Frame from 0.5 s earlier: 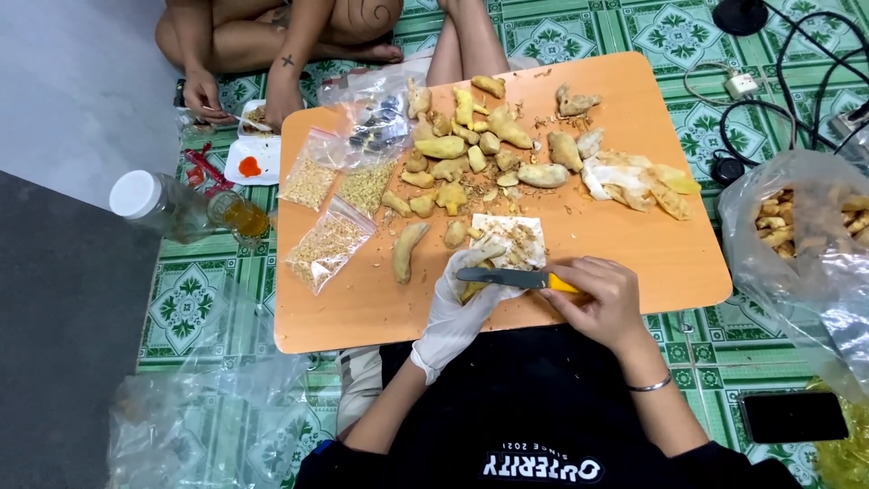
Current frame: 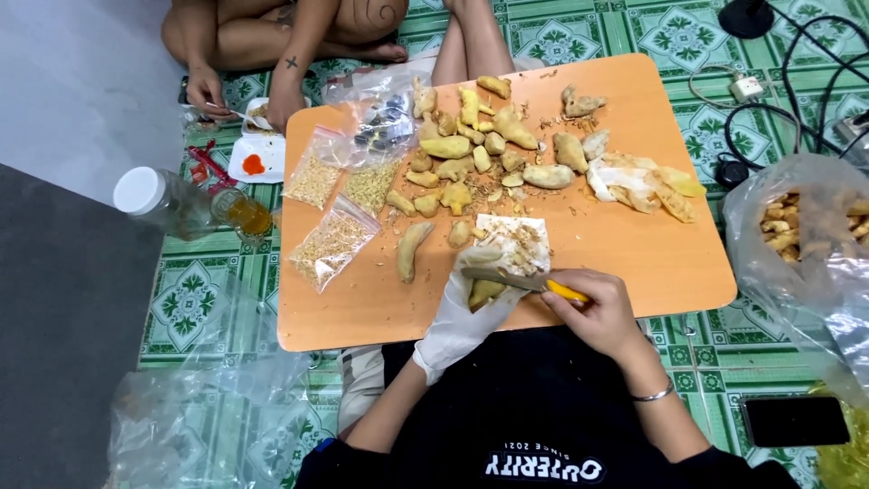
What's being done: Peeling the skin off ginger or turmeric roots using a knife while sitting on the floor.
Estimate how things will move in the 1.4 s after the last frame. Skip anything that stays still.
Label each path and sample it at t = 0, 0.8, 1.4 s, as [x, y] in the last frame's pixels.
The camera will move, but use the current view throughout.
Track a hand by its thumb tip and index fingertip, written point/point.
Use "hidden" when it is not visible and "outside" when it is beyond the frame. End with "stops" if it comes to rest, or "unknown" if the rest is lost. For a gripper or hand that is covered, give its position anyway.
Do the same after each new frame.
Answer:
left hand: [515, 293]/[502, 264] [488, 287]/[479, 257] [495, 291]/[485, 257]

